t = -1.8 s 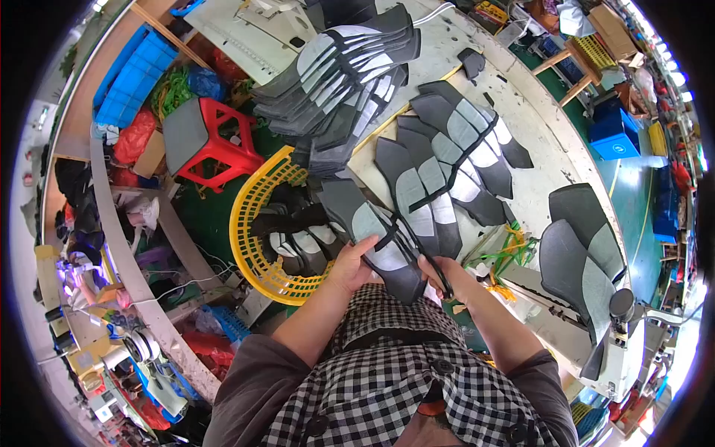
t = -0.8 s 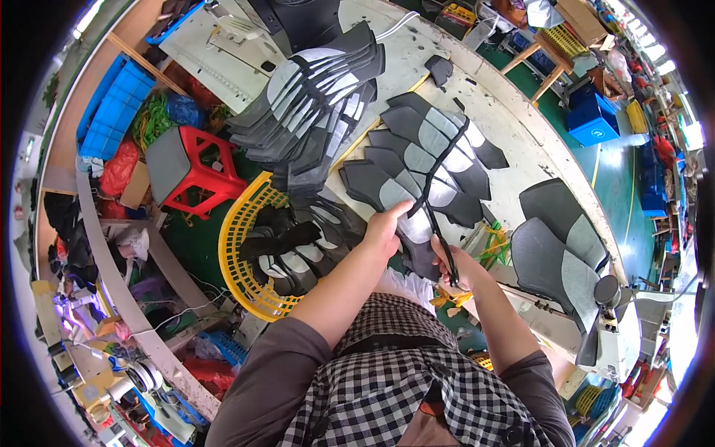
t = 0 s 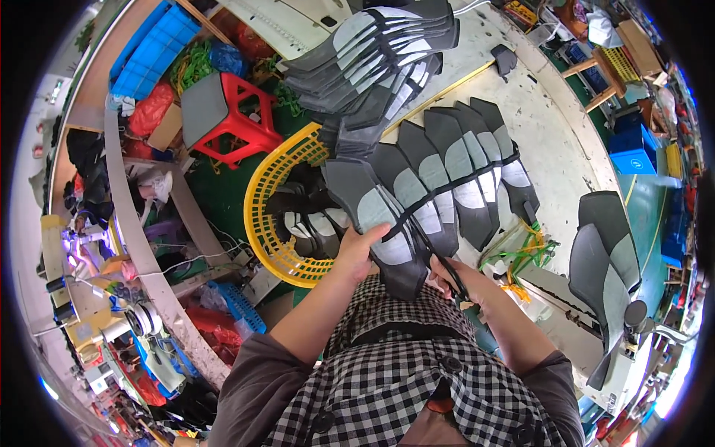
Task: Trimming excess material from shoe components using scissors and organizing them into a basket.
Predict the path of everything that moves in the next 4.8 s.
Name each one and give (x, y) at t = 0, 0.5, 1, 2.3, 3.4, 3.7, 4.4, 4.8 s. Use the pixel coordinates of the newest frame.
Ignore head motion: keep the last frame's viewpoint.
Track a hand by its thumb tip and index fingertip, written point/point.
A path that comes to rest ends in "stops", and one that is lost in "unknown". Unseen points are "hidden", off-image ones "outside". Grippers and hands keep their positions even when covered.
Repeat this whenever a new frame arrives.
black scissors: (438, 264) (464, 250) (470, 258) (465, 258) (476, 245) (476, 256) (485, 259) (481, 262)
small stack of black and gray shoe pieces: (377, 221) (399, 211) (387, 223) (394, 212) (409, 211) (415, 212) (421, 211) (415, 209)
taped chain of black and gray shoe pieces: (460, 179) (473, 177) (474, 181) (473, 183) (480, 182) (475, 192) (476, 194) (481, 188)
left hand: (387, 227)/(383, 210) (407, 219)/(408, 203) (396, 238)/(382, 216) (401, 223)/(397, 205) (407, 213)/(408, 201) (414, 222)/(406, 203) (419, 210)/(428, 202) (406, 212)/(419, 207)
right hand: (431, 256)/(433, 279) (455, 239)/(454, 264) (453, 248)/(455, 271) (450, 249)/(445, 274) (457, 236)/(449, 263) (457, 249)/(451, 273) (474, 247)/(467, 273) (463, 255)/(472, 270)

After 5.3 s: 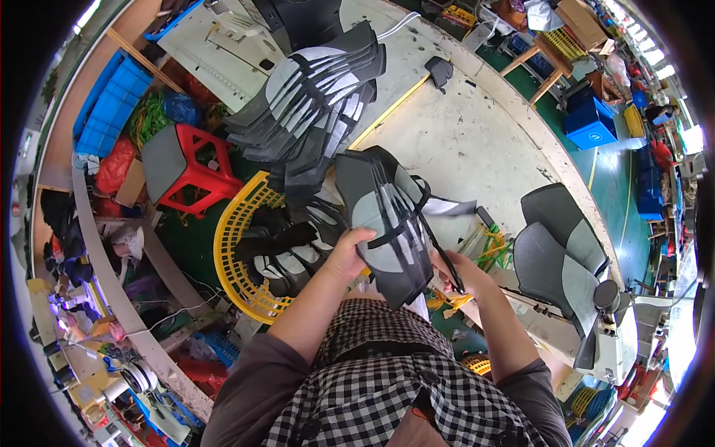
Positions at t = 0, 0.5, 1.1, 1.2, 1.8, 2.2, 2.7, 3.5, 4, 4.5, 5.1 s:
black scissors: (444, 257) (429, 280) (436, 278) (435, 277) (426, 281) (424, 319) (489, 365) (542, 352) stops
small stack of black and gray shoe pieces: (383, 226) (370, 237) (387, 219) (386, 221) (390, 232) (338, 246) (396, 286) (363, 256) (379, 127) (365, 103) (388, 112)
taped chain of black and gray shoe pieces: (425, 201) (409, 208) hidden hidden hidden hidden hidden hidden hidden hidden hidden
large pile of black and gray shoe pieces: (311, 103) (311, 103) (311, 103) (311, 103) (311, 103) (311, 103) (311, 103) (311, 103) (318, 116) (320, 122) (334, 121)
left hand: (369, 231)/(383, 220) (357, 245)/(370, 230) (379, 232)/(385, 216) (380, 230)/(385, 214) (393, 245)/(390, 223) (330, 280)/(336, 245) (381, 313)/(388, 270) (368, 293)/(354, 231) (285, 71)/(292, 64) (318, 116)/(315, 91) (310, 91)/(311, 116)
right hand: (434, 249)/(434, 273) (419, 272)/(416, 294) (424, 270)/(415, 292) (423, 266)/(414, 290) (411, 267)/(407, 289) (413, 320)/(429, 324) (483, 368)/(494, 361) (442, 314)/(443, 295) (394, 134)/(406, 117) (385, 85)/(385, 98) (398, 108)/(386, 114)

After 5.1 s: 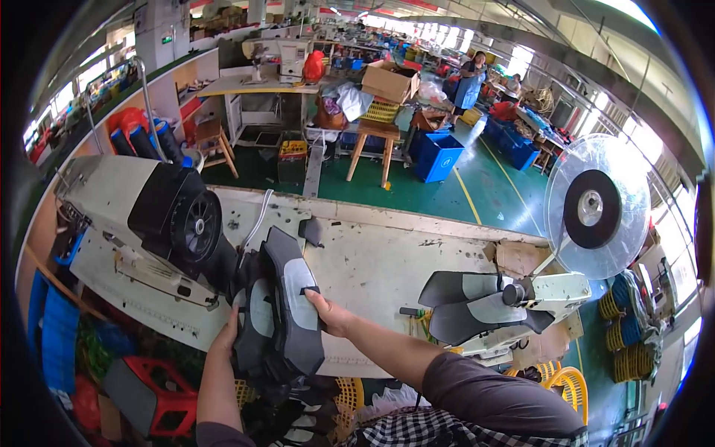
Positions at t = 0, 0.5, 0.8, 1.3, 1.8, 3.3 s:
small stack of black and gray shoe pieces: (296, 296) (304, 346) outside outside (579, 426) hidden
large pile of black and gray shoe pieces: (259, 318) (263, 356) (261, 399) (504, 420) (589, 393) outside
left hand: (230, 306)/(238, 322) (231, 355)/(240, 351) (249, 397)/(262, 379) (486, 392)/(476, 388) (581, 375)/(571, 384) (590, 430)/(597, 423)
right hand: (302, 292)/(294, 296) (329, 367)/(320, 327) outside/(364, 418) outside/(569, 437) outside/(609, 432) outside

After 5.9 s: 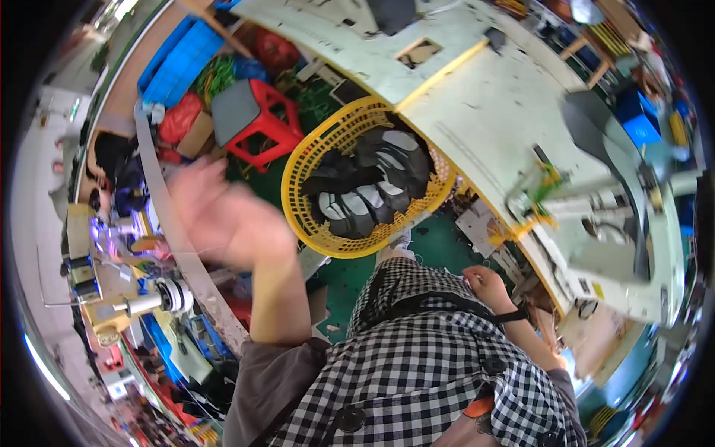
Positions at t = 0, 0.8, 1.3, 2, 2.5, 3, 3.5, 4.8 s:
bundle of black and gray shoe uppers: (341, 179) (352, 193) (367, 188) (466, 230) (454, 239) (427, 216) (411, 248) (513, 216)
left hand: (226, 203)/(221, 193) (324, 200)/(329, 186) (362, 213)/(360, 204) (346, 215)/(345, 220) (333, 188)/(338, 177) (307, 218)/(309, 214) (374, 240)/(392, 226) (542, 266)/(522, 180)
right hand: (468, 277)/(465, 275) (462, 265)/(461, 265) (410, 217)/(410, 212) (453, 260)/(456, 249) (438, 261)/(447, 249) (424, 238)/(430, 228) (445, 304)/(418, 249) (544, 296)/(523, 236)

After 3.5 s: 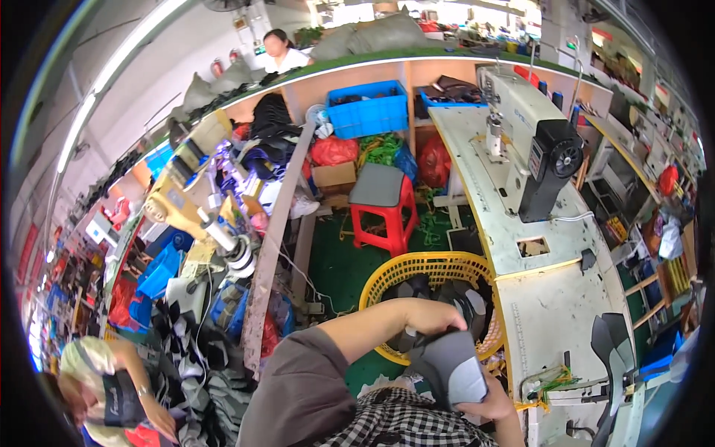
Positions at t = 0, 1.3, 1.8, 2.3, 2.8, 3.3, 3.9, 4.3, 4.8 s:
bundle of black and gray shoe uppers: (452, 369) (531, 381) (528, 374) (525, 367) (534, 363) (568, 347) (561, 349) (566, 349) (544, 381)
left hand: (447, 343)/(461, 343) (541, 399)/(554, 350) (538, 423)/(560, 360) (544, 385)/(572, 353) (554, 370)/(587, 348) (593, 352)/(599, 332) unknown
right hand: (455, 412)/(463, 369) (524, 435)/(530, 397) (495, 429)/(533, 405) (501, 409)/(540, 393) (503, 422)/(540, 404) (595, 421)/(597, 421) (601, 417)/(601, 410) (595, 423)/(589, 414) (519, 428)/(549, 425)

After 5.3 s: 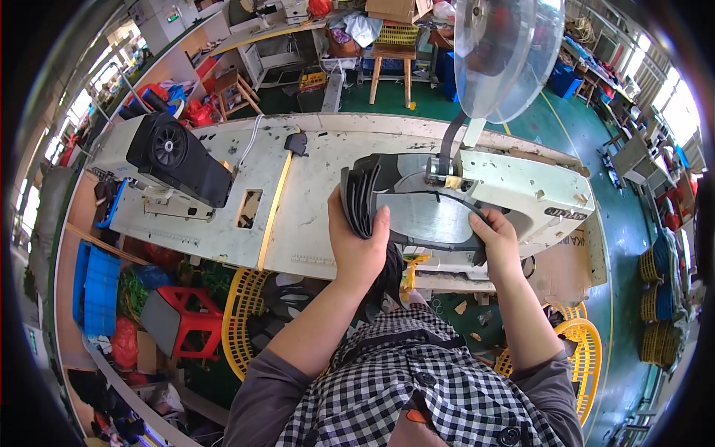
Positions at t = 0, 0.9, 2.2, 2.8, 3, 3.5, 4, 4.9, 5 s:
bundle of black and gray shoe uppers: (366, 218) (364, 281) (358, 261) (354, 224) (367, 215) (360, 233) (388, 263) (358, 232) (366, 256)
left hand: (383, 211)/(351, 186) (377, 278)/(364, 231) (375, 234)/(353, 205) (384, 217)/(356, 187) (390, 209)/(366, 184) (382, 212)/(355, 191) (371, 258)/(361, 213) (379, 211)/(352, 189) (389, 243)/(367, 208)
right hand: (471, 218)/(468, 220) (400, 338)/(408, 289) (446, 277)/(470, 249) (477, 235)/(480, 225) (472, 218)/(470, 213) (463, 243)/(486, 221) (443, 319)/(455, 287) (475, 254)/(456, 243) (428, 316)/(421, 270)

